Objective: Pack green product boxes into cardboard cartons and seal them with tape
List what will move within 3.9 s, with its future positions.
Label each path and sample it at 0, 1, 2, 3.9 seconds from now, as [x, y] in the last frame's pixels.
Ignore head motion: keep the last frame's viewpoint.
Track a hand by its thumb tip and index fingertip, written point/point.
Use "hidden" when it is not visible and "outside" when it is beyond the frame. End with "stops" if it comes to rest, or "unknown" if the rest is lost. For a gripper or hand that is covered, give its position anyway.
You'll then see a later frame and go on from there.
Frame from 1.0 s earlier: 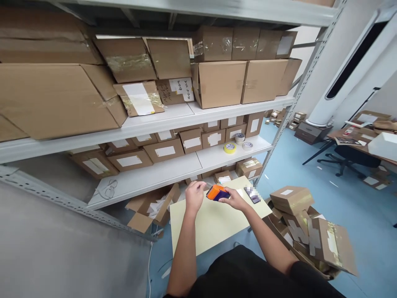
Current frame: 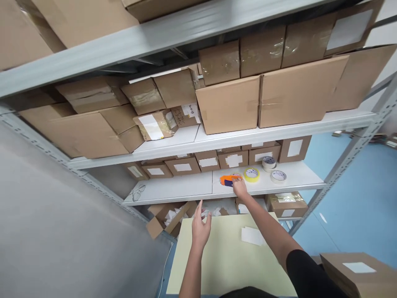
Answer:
left hand: [209, 213]/[202, 200] [166, 291]/[159, 280] outside outside
right hand: [234, 185]/[231, 178] [190, 256]/[188, 244] outside unknown

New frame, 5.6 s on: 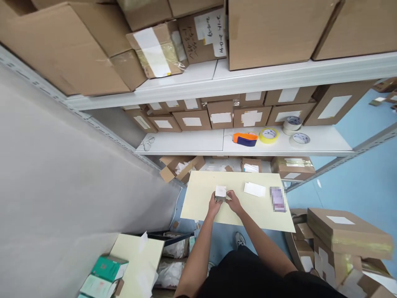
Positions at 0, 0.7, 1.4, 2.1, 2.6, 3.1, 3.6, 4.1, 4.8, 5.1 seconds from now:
pale blue bottle: hidden hidden hidden hidden hidden [218, 190] [216, 189] [212, 182] [217, 190] [228, 189]
right hand: [225, 199]/[226, 194] [223, 202]/[223, 189] [215, 200]/[220, 189] [217, 198]/[218, 192] [219, 192]/[221, 194] [225, 192]/[225, 186] [216, 196]/[217, 188] [213, 180]/[219, 172] [218, 183]/[224, 174] [226, 207]/[232, 176]

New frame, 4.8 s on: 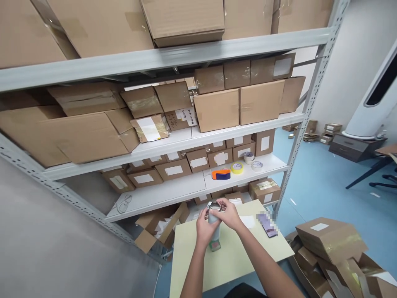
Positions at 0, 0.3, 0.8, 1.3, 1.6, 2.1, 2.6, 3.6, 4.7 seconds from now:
green product box with pink picture: [215, 243] [215, 243] [215, 243] [215, 243] [215, 243] [215, 243] [215, 243] hidden [214, 234]
pale blue bottle: [213, 220] [222, 216] [234, 209] [229, 210] [227, 210] [225, 212] [221, 214] [211, 227] [202, 228]
left hand: [220, 217]/[211, 206] [222, 209]/[206, 197] [237, 201]/[215, 184] [232, 199]/[214, 185] [229, 201]/[211, 187] [225, 204]/[209, 191] [222, 209]/[205, 195] [207, 214]/[204, 210] [196, 223]/[193, 218]
right hand: [212, 211]/[215, 203] [225, 233]/[222, 204] [232, 226]/[235, 197] [231, 227]/[233, 197] [228, 228]/[232, 197] [228, 225]/[229, 199] [222, 228]/[229, 200] [219, 241]/[218, 216] [217, 239]/[216, 228]

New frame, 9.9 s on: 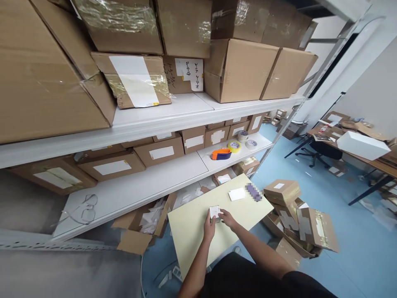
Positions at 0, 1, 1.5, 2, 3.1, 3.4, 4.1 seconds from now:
orange and blue tape dispenser: [221, 154] [221, 154] [216, 156] [223, 184] [258, 208] stops
green product box with pink picture: hidden [187, 213] [196, 212] stops

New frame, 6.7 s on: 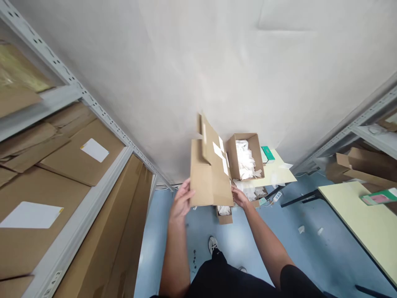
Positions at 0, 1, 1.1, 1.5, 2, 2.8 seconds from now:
flattened carton with white labels: [211, 168] outside outside outside outside outside
left hand: [194, 191]/[194, 179] [309, 191]/[293, 171] [320, 188]/[305, 170] [352, 175]/[342, 168] outside/[393, 182] outside

